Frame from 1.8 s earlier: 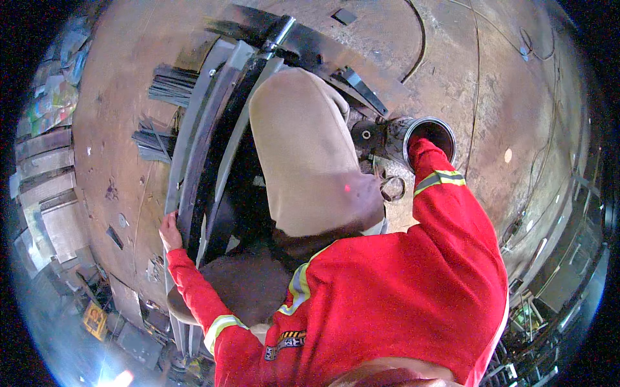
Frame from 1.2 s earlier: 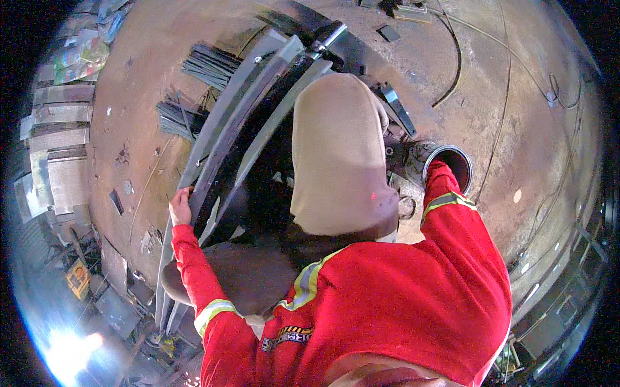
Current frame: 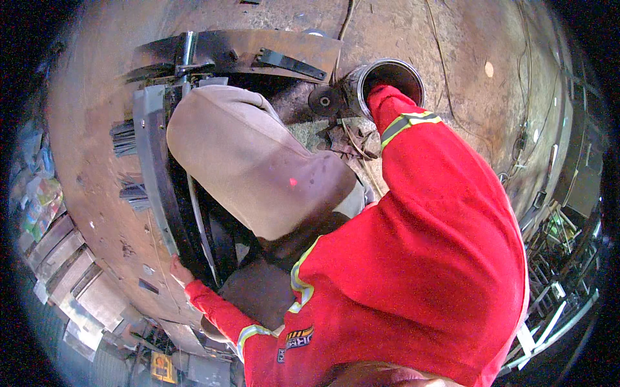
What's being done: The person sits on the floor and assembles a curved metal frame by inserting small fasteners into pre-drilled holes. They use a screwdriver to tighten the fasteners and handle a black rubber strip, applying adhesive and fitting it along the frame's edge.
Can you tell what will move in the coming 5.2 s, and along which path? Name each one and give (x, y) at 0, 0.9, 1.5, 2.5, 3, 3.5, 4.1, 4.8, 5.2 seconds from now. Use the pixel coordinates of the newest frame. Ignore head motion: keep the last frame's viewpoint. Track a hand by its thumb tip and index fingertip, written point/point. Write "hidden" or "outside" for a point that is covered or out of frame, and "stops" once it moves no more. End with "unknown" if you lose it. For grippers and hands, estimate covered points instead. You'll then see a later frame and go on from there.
left hand: (173, 255)/(176, 252) (180, 245)/(183, 242) (191, 239)/(180, 235) (162, 265)/(164, 254) (191, 250)/(190, 245) (188, 248)/(189, 237) (185, 245)/(189, 238) (192, 228)/(193, 229) (192, 230)/(192, 233)
right hand: (364, 86)/(369, 86) (367, 71)/(372, 70) (378, 72)/(383, 73) (408, 43)/(408, 48) (209, 260)/(205, 251) (195, 246)/(192, 248) (181, 239)/(181, 239) (182, 223)/(171, 222) (186, 213)/(180, 218)

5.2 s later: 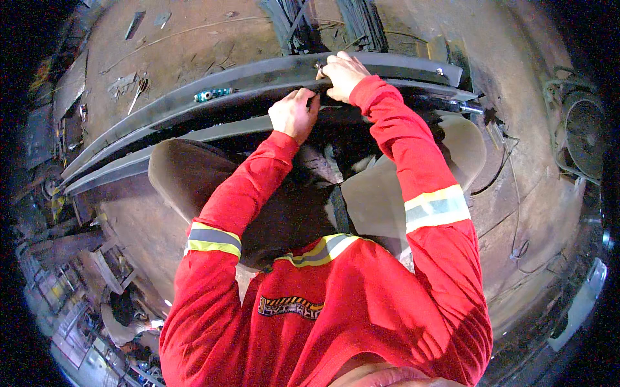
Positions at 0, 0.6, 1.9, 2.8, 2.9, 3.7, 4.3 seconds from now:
left hand: (318, 97)/(311, 96) (321, 98)/(318, 93) (319, 99)/(316, 90) (302, 99)/(309, 76) (302, 99)/(306, 76) (279, 83)/(279, 67) (308, 79)/(308, 75)
right hand: (333, 89)/(321, 78) (329, 89)/(325, 79) (329, 89)/(321, 76) (319, 107)/(314, 102) (324, 107)/(321, 104) (323, 99)/(336, 99) (319, 98)/(331, 98)

